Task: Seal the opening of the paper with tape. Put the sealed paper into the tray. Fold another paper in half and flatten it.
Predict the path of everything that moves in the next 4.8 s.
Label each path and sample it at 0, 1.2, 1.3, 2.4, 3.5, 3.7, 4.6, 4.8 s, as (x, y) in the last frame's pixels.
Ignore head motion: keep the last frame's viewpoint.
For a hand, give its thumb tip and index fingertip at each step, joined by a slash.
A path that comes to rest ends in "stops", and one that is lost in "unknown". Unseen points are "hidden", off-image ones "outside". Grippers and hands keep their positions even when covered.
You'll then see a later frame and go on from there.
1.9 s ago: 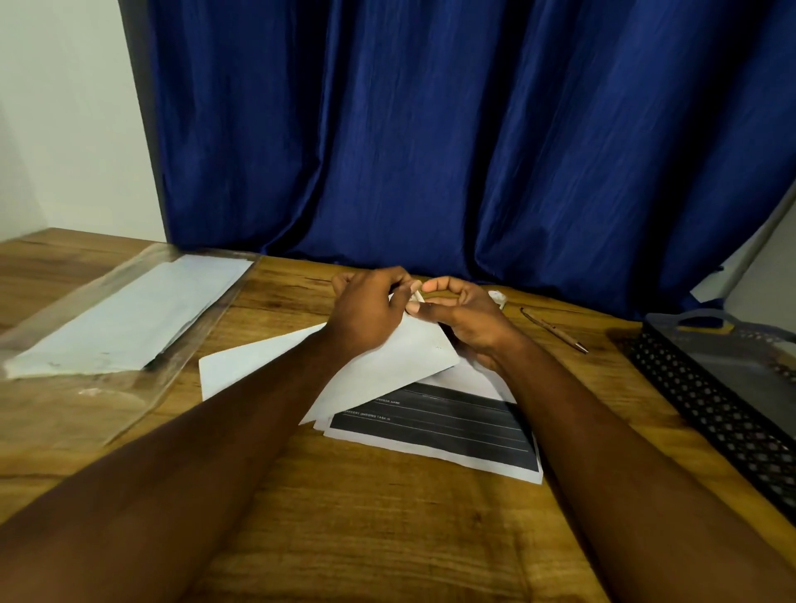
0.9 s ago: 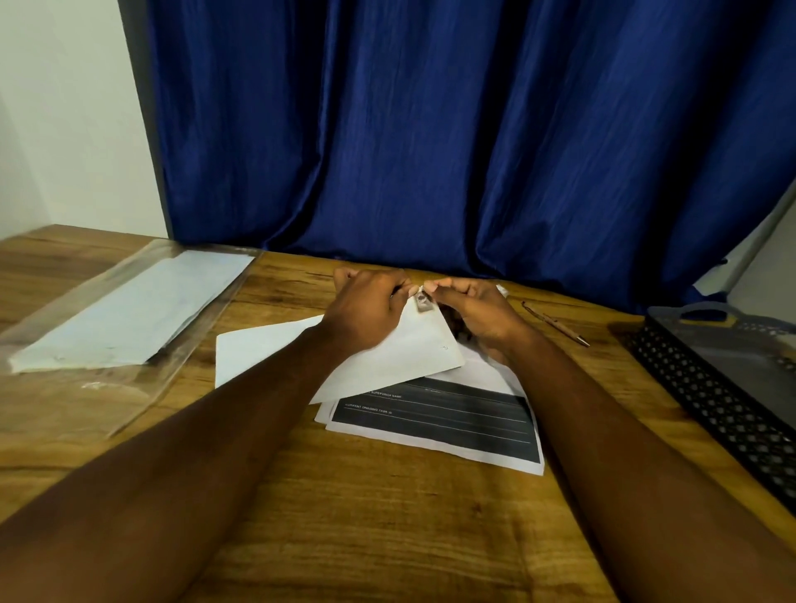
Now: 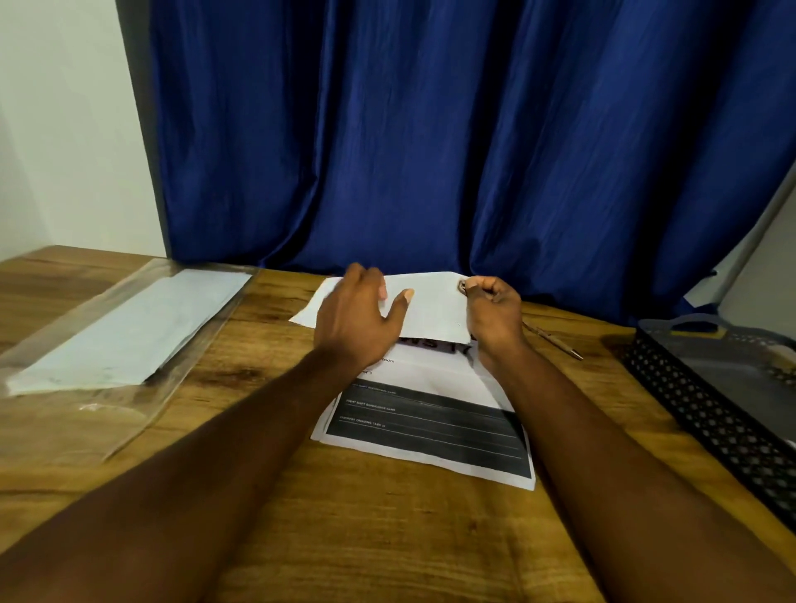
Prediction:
white envelope with stamp: (396, 305) (378, 294) (386, 298) (559, 277) (763, 419) stops
printed WS 17 sheet: (425, 388) (425, 388) (425, 388) (425, 388) (425, 388) (425, 388) (437, 375) (436, 375)
left hand: (406, 288)/(384, 301) (370, 291)/(322, 274) (375, 298)/(333, 273) (499, 278)/(467, 262) (675, 377)/(652, 350) (623, 346)/(599, 337) (409, 329)/(386, 293) (408, 330)/(385, 290)
right hand: (467, 286)/(463, 283) (440, 300)/(440, 298) (451, 282)/(442, 300) (603, 287)/(593, 289) outside (715, 314)/(708, 298) (455, 340)/(462, 323) (455, 339)/(464, 319)

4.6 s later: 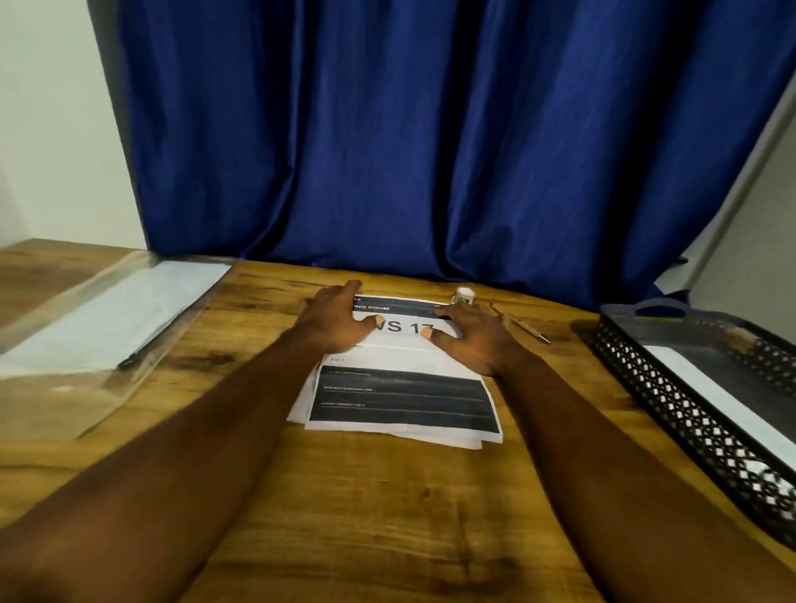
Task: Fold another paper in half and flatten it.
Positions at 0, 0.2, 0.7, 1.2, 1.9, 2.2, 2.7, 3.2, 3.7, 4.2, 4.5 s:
printed WS 17 sheet: (403, 358) (402, 358) (400, 358) (398, 356) (402, 361) (398, 361) (387, 363) (396, 363) (395, 362) (397, 355) (401, 350)
left hand: (382, 316)/(361, 282) (380, 318)/(360, 280) (364, 302)/(348, 281) (362, 285)/(342, 281) (347, 314)/(363, 307) (364, 313)/(360, 317) (381, 325)/(365, 310) (387, 328)/(365, 300) (396, 328)/(363, 305) (385, 302)/(379, 278) (387, 315)/(378, 288)
right hand: (425, 326)/(435, 310) (426, 325)/(437, 306) (429, 325)/(433, 310) (437, 317)/(433, 315) (438, 329)/(448, 273) (441, 331)/(426, 319) (390, 338)/(387, 315) (422, 328)/(443, 307) (411, 335)/(427, 303) (409, 335)/(434, 282) (423, 329)/(438, 291)

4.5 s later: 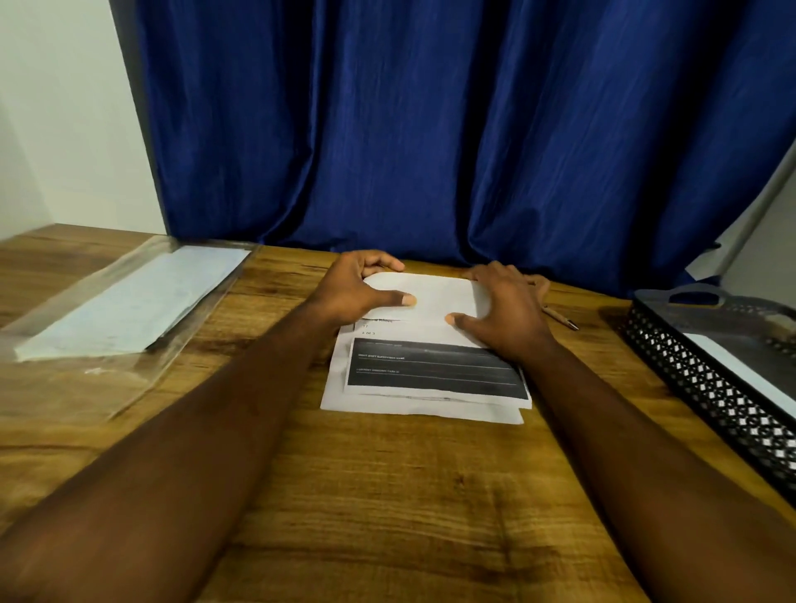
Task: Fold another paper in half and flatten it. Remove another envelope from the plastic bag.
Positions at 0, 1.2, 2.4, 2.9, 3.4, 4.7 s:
printed WS 17 sheet: (430, 334) (427, 329) (436, 313) (423, 314) (441, 318) (438, 330)
clear plastic bag of envelopes: (131, 317) (131, 317) (131, 317) (131, 317) (131, 317) (228, 314)
left hand: (414, 299)/(403, 271) (408, 309)/(400, 306) (418, 316)/(407, 317) (405, 310)/(407, 290) (409, 311)/(393, 286) (278, 300)/(267, 291)
right hand: (449, 314)/(464, 275) (448, 312)/(450, 292) (460, 314)/(454, 315) (413, 315)/(414, 294) (466, 311)/(474, 293) (312, 317)/(305, 288)

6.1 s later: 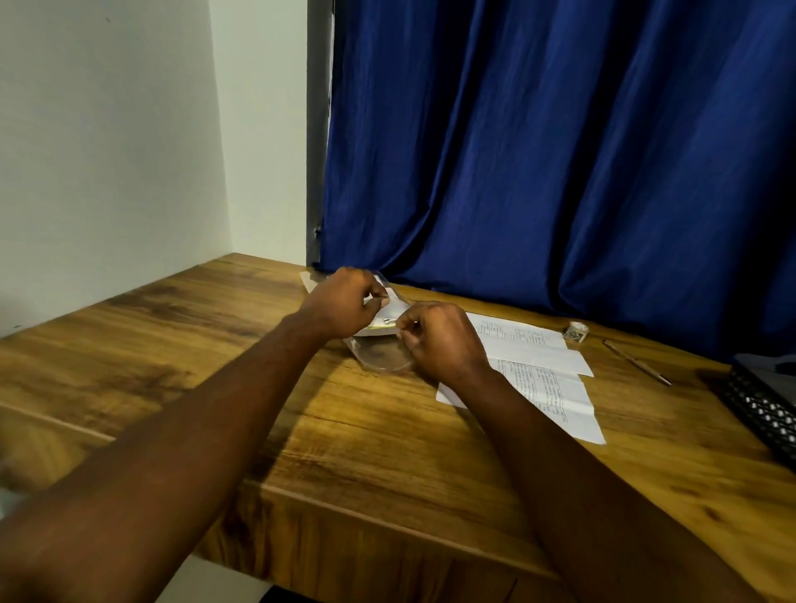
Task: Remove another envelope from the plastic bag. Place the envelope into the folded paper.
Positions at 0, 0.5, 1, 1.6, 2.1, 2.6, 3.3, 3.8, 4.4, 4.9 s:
white envelope with yellow strip: (386, 313) (394, 317) (409, 306) (458, 279) (476, 312) (465, 320) (450, 323) stops
clear plastic bag of envelopes: (368, 332) (366, 320) (365, 319) (363, 325) (335, 338) (319, 332) (382, 308) stops
left hand: (385, 298)/(386, 295) (380, 309)/(386, 309) (373, 318)/(380, 310) (373, 343)/(377, 317) (387, 314)/(353, 326) (388, 325)/(353, 316) (512, 364)/(518, 292) (513, 368)/(517, 295) (515, 371)/(525, 294) (511, 364)/(524, 291)
right hand: (402, 332)/(397, 324) (432, 313)/(428, 310) (456, 277)/(454, 262) (547, 234)/(545, 227) (542, 301)/(543, 301) (530, 319)/(526, 324) (528, 331)/(519, 323) (514, 326)/(510, 319) (518, 347)/(509, 325) (516, 345)/(518, 323)

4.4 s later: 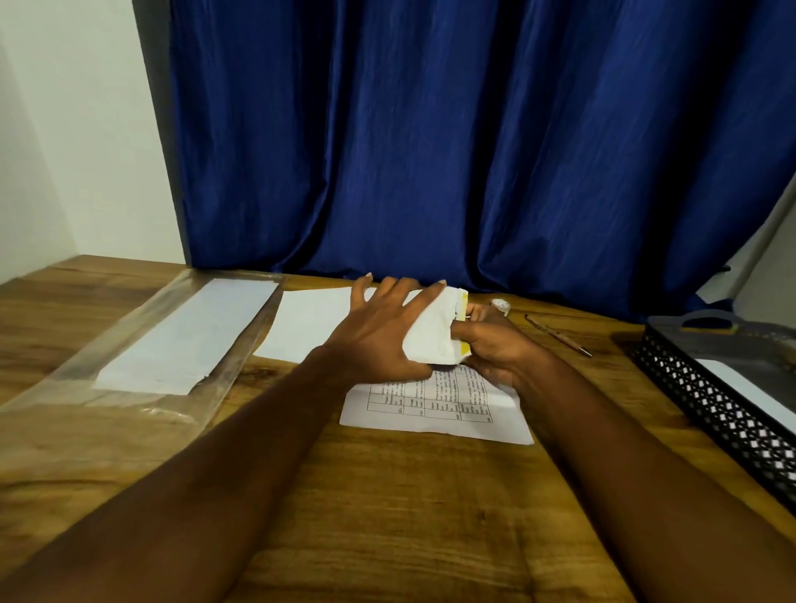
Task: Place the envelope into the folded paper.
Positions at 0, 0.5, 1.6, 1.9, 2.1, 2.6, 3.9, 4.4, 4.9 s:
printed WS 17 sheet: hidden hidden (477, 326) (476, 295) (471, 310) (469, 341) (467, 346) (461, 341) hidden
white envelope with yellow strip: (354, 323) (354, 322) (332, 324) (316, 325) (313, 325) (326, 324) (336, 338) stops
left hand: (434, 368)/(438, 278) (428, 361)/(435, 275) (412, 357)/(411, 270) (409, 344)/(394, 260) (406, 342)/(389, 259) (417, 353)/(407, 275) (439, 377)/(421, 286) (443, 374)/(426, 284) (446, 372)/(426, 281)
right hand: (436, 338)/(425, 314) (434, 337)/(433, 313) (463, 320)/(477, 306) (488, 296)/(485, 287) (477, 313)/(474, 300) (461, 332)/(458, 319) (457, 325)/(457, 293) (455, 320)/(466, 298) (445, 329)/(458, 298)

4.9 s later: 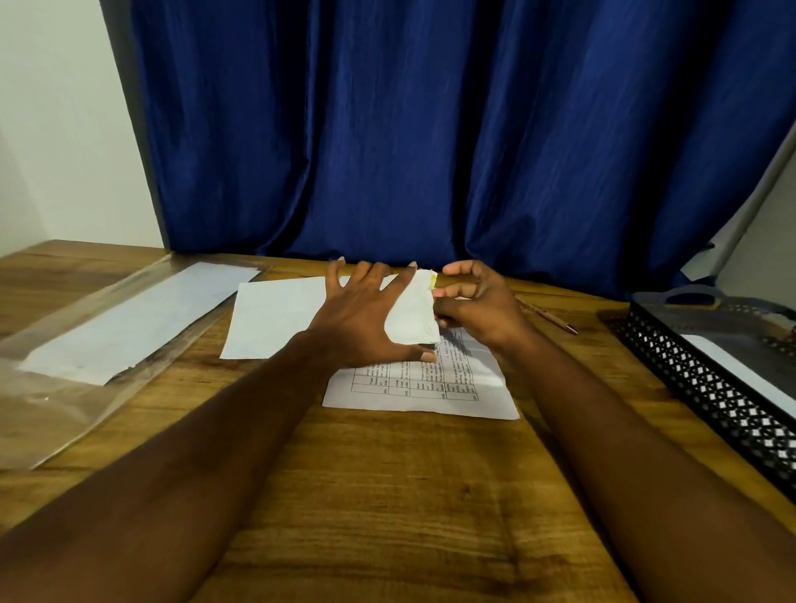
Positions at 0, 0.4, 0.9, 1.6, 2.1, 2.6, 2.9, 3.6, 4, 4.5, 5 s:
white envelope with yellow strip: (326, 315) (329, 313) (330, 316) (334, 330) (334, 332) (324, 332) (317, 330) stops
left hand: (432, 348)/(412, 259) (434, 347)/(416, 258) (434, 351)/(418, 263) (428, 347)/(423, 311) (431, 333)/(435, 319) (420, 323)/(422, 320) (410, 324)/(412, 316) (407, 325)/(407, 322) (405, 327)/(407, 323) (412, 332)/(408, 321) (420, 336)/(422, 328)
right hand: (431, 306)/(444, 275) (429, 306)/(442, 282) (440, 300)/(446, 280) (441, 328)/(454, 292) (440, 332)/(444, 294) (445, 330)/(425, 309) (450, 334)/(425, 332) (439, 330)/(428, 333) (433, 337)/(422, 337) (438, 339)/(425, 338) (431, 339)/(424, 314)

